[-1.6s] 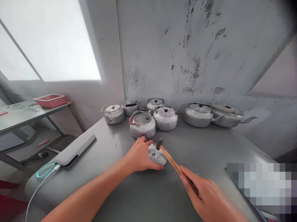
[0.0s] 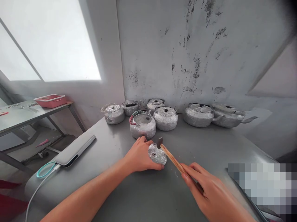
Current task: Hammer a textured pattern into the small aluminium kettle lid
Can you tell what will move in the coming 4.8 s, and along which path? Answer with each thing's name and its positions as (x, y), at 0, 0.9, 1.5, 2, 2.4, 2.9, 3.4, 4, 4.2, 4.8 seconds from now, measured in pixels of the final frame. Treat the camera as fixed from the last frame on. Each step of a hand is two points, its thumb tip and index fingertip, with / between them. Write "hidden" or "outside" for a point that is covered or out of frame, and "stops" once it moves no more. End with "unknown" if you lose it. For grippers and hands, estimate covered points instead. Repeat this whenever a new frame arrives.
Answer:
left hand: (164, 169)/(155, 144) (159, 166)/(157, 139) (160, 166)/(156, 137) (160, 166)/(155, 137) (160, 166)/(155, 136) (161, 164)/(156, 137) (161, 165)/(156, 138) (161, 166)/(157, 138) stops
right hand: (184, 175)/(184, 184) (183, 179)/(183, 188) (181, 177)/(182, 186) (181, 176)/(179, 180) (183, 174)/(183, 182) (183, 173)/(184, 182) (182, 173)/(185, 184) (183, 173)/(184, 182) (183, 174)/(186, 187) (184, 174)/(183, 185)

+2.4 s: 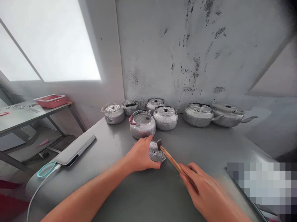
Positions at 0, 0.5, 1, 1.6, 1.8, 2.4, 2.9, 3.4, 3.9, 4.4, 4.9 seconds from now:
small round aluminium kettle lid: (157, 152) (157, 153) (158, 153) (158, 152) (158, 153) (157, 154) (157, 155) (158, 154) (164, 159) (169, 166) (169, 167)
wooden-handled hammer: (178, 168) (178, 167) (178, 167) (180, 165) (180, 167) (179, 168) (182, 167) (201, 158) (199, 175) (198, 181) (199, 181)
left hand: (160, 165)/(155, 136) (160, 164)/(155, 137) (161, 165)/(156, 138) (160, 166)/(156, 138) (160, 166)/(157, 137) (160, 167)/(157, 137) (157, 167)/(158, 138) (160, 168)/(160, 138) (165, 176)/(169, 145) (176, 192)/(176, 149) (178, 193)/(177, 151)
right hand: (183, 174)/(183, 181) (182, 172)/(184, 181) (182, 172)/(185, 183) (182, 172)/(183, 181) (183, 174)/(185, 186) (183, 174)/(182, 185) (183, 171)/(185, 184) (190, 155)/(190, 155) (177, 161)/(185, 164) (178, 168)/(184, 165) (182, 173)/(184, 166)

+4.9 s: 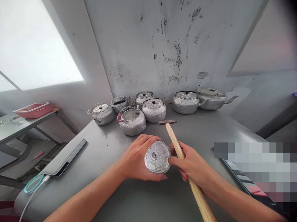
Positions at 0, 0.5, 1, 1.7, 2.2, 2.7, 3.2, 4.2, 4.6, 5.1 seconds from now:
small round aluminium kettle lid: (157, 157) (159, 157) (159, 159) (159, 159) (151, 148) (153, 157) (151, 160) (158, 149) stops
wooden-handled hammer: (185, 165) (186, 167) (186, 166) (186, 165) (189, 159) (182, 162) (178, 162) (186, 159) stops
left hand: (167, 180)/(163, 141) (167, 185)/(160, 139) (164, 187)/(159, 141) (165, 187)/(161, 140) (141, 130)/(163, 152) (150, 136)/(148, 148) (149, 136)/(143, 150) (152, 145)/(156, 140) stops
right hand: (170, 160)/(172, 153) (166, 156)/(171, 154) (165, 155)/(169, 153) (165, 156)/(168, 151) (167, 146)/(172, 146) (162, 154)/(165, 153) (160, 158)/(163, 157) (167, 147)/(169, 147) stops

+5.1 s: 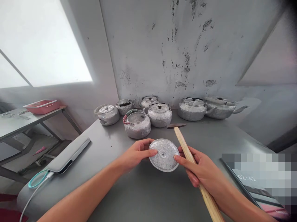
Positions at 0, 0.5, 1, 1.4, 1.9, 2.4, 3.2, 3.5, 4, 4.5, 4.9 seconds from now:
small round aluminium kettle lid: (164, 155) (164, 155) (164, 156) (163, 156) (163, 160) (166, 159) (151, 149) stops
wooden-handled hammer: (194, 168) (193, 167) (194, 168) (193, 168) (191, 168) (191, 168) (193, 166) (193, 166) (183, 172) (182, 173) (187, 170)
left hand: (159, 151)/(163, 144) (159, 154)/(163, 144) (160, 154)/(162, 145) (157, 146)/(159, 148) (157, 143)/(158, 149) (166, 176)/(166, 141) (153, 149)/(153, 134) (154, 148)/(154, 139) (151, 148)/(151, 138) (153, 149)/(151, 140) (154, 149)/(154, 139)
right hand: (174, 153)/(175, 154) (173, 154)/(175, 152) (173, 154)/(175, 153) (171, 156)/(175, 154) (171, 158)/(174, 155) (170, 160)/(174, 155) (179, 155)/(177, 161) (182, 157)/(187, 173) (173, 156)/(166, 165) (171, 159)/(166, 167) (175, 152)/(168, 156)

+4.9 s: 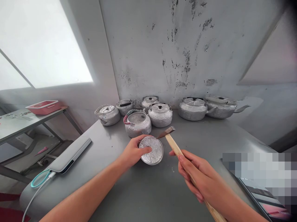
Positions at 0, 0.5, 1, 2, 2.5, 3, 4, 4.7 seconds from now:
small round aluminium kettle lid: (151, 150) (153, 151) (156, 154) (159, 160) (157, 156) (156, 155) (158, 152) (157, 150)
wooden-handled hammer: (188, 170) (187, 171) (186, 175) (178, 175) (180, 175) (183, 171) (183, 170) (182, 168)
left hand: (155, 149)/(154, 139) (156, 150)/(155, 139) (163, 174)/(156, 140) (165, 180)/(161, 150) (163, 174)/(159, 141) (158, 168)/(158, 140) (165, 165)/(155, 138) (168, 164)/(152, 146)
right hand: (176, 152)/(169, 156) (179, 157)/(171, 158) (175, 159)/(173, 165) (171, 165)/(174, 180) (173, 166)/(169, 170) (177, 164)/(180, 178) (179, 162)/(179, 173) (180, 165)/(175, 171)

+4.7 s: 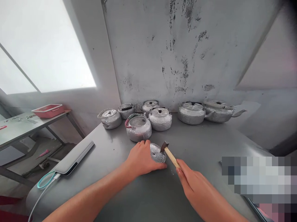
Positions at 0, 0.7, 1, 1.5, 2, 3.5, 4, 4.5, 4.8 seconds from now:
right hand: (179, 168)/(175, 174) (176, 167)/(171, 168) (177, 167)/(172, 163) (176, 166)/(172, 166) (176, 175)/(171, 174) (174, 163)/(170, 169) (173, 164)/(171, 173) (173, 165)/(169, 171) (172, 165)/(169, 171)

